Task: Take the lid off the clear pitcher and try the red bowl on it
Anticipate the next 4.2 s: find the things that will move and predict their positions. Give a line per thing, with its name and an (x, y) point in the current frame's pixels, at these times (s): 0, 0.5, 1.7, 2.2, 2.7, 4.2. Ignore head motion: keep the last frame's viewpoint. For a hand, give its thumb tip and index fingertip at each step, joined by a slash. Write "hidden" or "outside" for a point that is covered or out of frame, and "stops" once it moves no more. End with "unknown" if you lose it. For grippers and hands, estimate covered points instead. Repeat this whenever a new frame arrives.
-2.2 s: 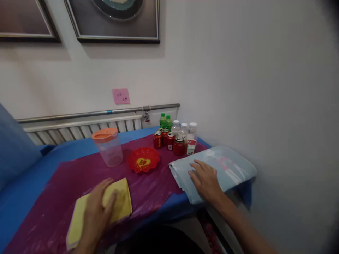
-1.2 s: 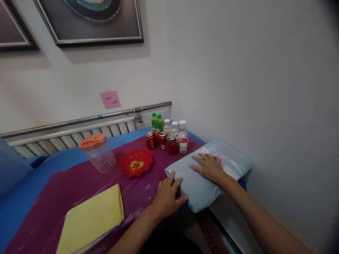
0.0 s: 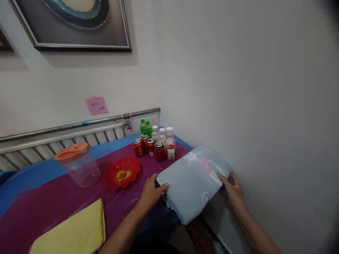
folded light blue cloth: (195, 180) (197, 184) hidden hidden (185, 180) (185, 185)
left hand: (166, 185)/(159, 175) (173, 191)/(166, 177) unknown

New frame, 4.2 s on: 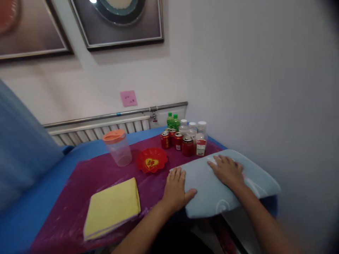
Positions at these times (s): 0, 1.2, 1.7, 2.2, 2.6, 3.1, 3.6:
left hand: (195, 191)/(184, 171) (169, 195)/(167, 184) stops

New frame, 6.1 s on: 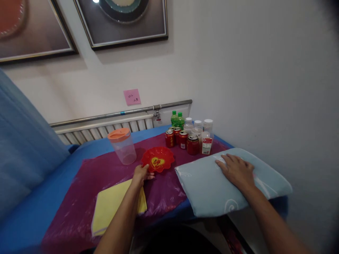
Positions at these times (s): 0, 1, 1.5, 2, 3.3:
right hand: (219, 161)/(221, 157) (171, 212)/(163, 199) (176, 215)/(162, 202) (179, 218)/(164, 208) (195, 165)/(247, 124)

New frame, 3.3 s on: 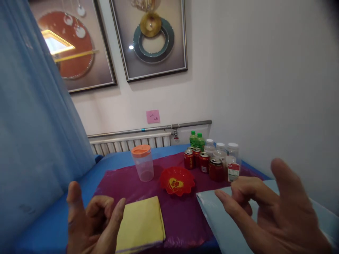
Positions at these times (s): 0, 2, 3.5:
orange pitcher lid: (141, 150) (144, 149) (154, 149)
left hand: (123, 201)/(70, 185) (148, 164)/(135, 153) (147, 169)/(143, 154)
right hand: (226, 192)/(276, 159) (157, 155)/(153, 149) (159, 154)/(153, 153)

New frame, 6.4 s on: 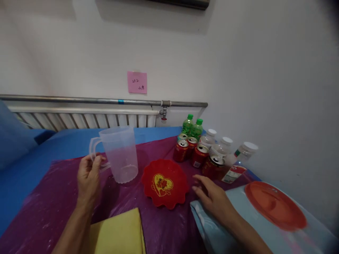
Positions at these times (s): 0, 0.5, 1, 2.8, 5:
clear plastic pitcher: (121, 155) (122, 157) (126, 164) (160, 154) (160, 154)
red scalloped bowl: (165, 183) (164, 182) hidden (149, 128) (150, 123)
left hand: (101, 156)/(100, 155) (98, 156)/(98, 154) (99, 158)/(101, 156) (128, 128)/(125, 126) (134, 132)/(132, 148)
right hand: (196, 184)/(192, 177) (180, 178)/(180, 179) unknown

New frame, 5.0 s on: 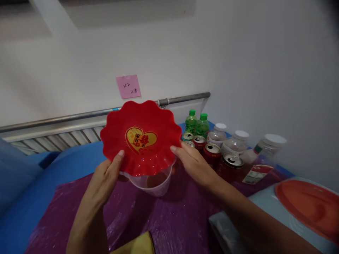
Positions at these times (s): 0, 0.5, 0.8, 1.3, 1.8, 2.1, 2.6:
red scalloped bowl: (141, 138) (140, 145) (146, 161) (149, 154) (148, 148) (147, 142) (149, 142)
left hand: (126, 150)/(128, 167) (125, 153)/(124, 158) unknown
right hand: (171, 146)/(171, 153) (173, 143)/(162, 139) (177, 146)/(166, 134) (179, 141)/(166, 136) (181, 139)/(168, 136) (180, 138)/(177, 139) (181, 139)/(177, 140)

